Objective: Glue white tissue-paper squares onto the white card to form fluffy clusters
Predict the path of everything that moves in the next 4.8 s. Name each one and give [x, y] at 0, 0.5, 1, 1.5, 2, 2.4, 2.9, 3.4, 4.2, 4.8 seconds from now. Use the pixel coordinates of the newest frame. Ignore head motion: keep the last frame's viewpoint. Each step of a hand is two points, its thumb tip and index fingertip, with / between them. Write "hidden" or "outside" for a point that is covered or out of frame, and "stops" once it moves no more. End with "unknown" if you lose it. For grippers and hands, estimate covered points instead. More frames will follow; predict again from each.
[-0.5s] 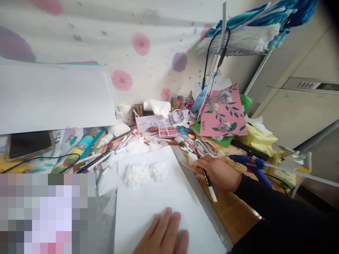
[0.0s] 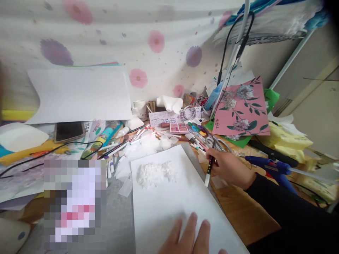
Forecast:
wooden craft stick: [194, 169] [190, 174] [198, 196] [207, 203] [209, 234] [220, 213] [202, 217] [200, 212] stops
black marker with white end: [210, 169] [208, 175] [202, 167] [195, 164] stops
blue hot glue gun: [272, 169] [272, 169] [272, 169] [272, 169] [271, 166] [290, 171] [232, 172] [215, 177] [214, 177] [209, 165]
right hand: [214, 163]/[209, 163] [209, 180]/[204, 180] [213, 165]/[199, 162] unknown

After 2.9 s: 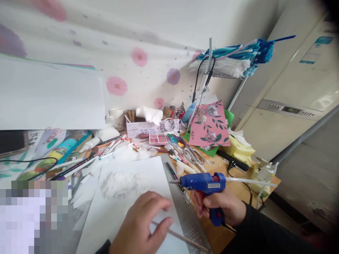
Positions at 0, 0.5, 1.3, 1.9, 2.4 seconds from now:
blue hot glue gun: [207, 185] [196, 193] [195, 193] [189, 181] [196, 171]
left hand: [165, 217]/[169, 211] [162, 206]/[162, 199] [157, 201]/[160, 204] [154, 192]/[153, 201] [155, 193]/[153, 208]
right hand: [206, 204]/[202, 208] [198, 215]/[200, 225] [198, 214]/[191, 222] [197, 198]/[193, 198] [208, 202]/[199, 190]

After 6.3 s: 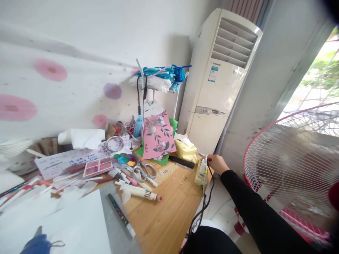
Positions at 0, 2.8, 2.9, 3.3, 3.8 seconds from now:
blue hot glue gun: hidden [139, 239] [136, 240] [138, 231] [145, 210]
right hand: [204, 160]/[204, 156] outside/[137, 248] outside/[136, 247] [137, 244]/[138, 241] [143, 223]/[142, 221]

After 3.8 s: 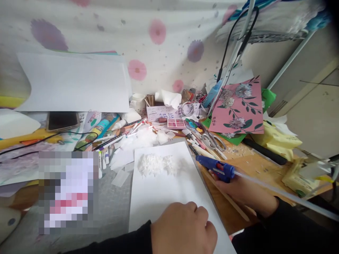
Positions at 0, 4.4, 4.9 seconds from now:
blue hot glue gun: [217, 168] [258, 161] [258, 161]
left hand: [202, 229]/[199, 230] [158, 170]/[157, 169] [151, 168]/[155, 170]
right hand: [215, 176]/[213, 174] [208, 252]/[196, 225] unknown

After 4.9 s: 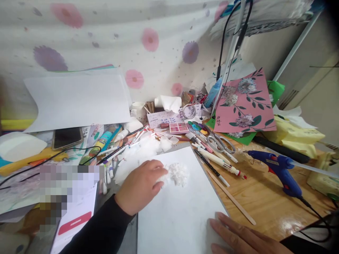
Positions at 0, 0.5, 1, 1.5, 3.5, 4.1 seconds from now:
left hand: [157, 179]/[160, 181] [154, 176]/[159, 176] [155, 176]/[158, 181] [172, 173]/[177, 172] [159, 172]/[160, 171] [160, 175]/[161, 181]

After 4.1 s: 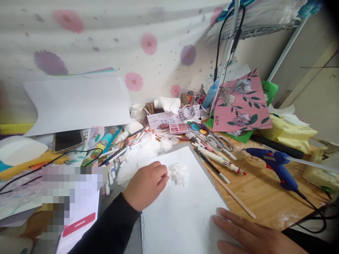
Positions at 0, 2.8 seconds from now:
left hand: [162, 174]/[163, 179] outside
right hand: outside/[219, 242] outside

